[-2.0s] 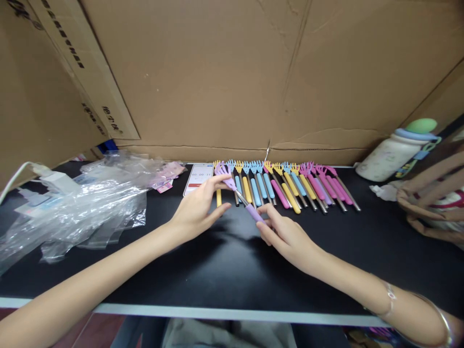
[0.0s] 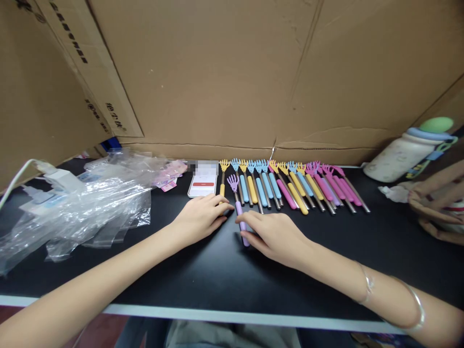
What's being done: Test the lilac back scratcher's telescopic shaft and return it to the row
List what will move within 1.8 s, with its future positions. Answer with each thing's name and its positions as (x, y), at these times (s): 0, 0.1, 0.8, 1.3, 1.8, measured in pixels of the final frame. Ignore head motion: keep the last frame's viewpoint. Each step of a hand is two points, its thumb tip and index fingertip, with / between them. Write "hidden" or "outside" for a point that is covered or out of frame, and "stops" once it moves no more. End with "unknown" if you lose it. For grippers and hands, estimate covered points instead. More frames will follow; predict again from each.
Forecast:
lilac back scratcher: (239, 209) (239, 207) (238, 205) (236, 200) (230, 186)
left hand: (225, 215)/(230, 210) (224, 215)/(231, 210) (222, 212)/(224, 202) stops
right hand: (243, 231)/(240, 223) (246, 241)/(244, 232) (248, 242)/(248, 241) (248, 232)/(245, 231) (233, 208)/(232, 206)

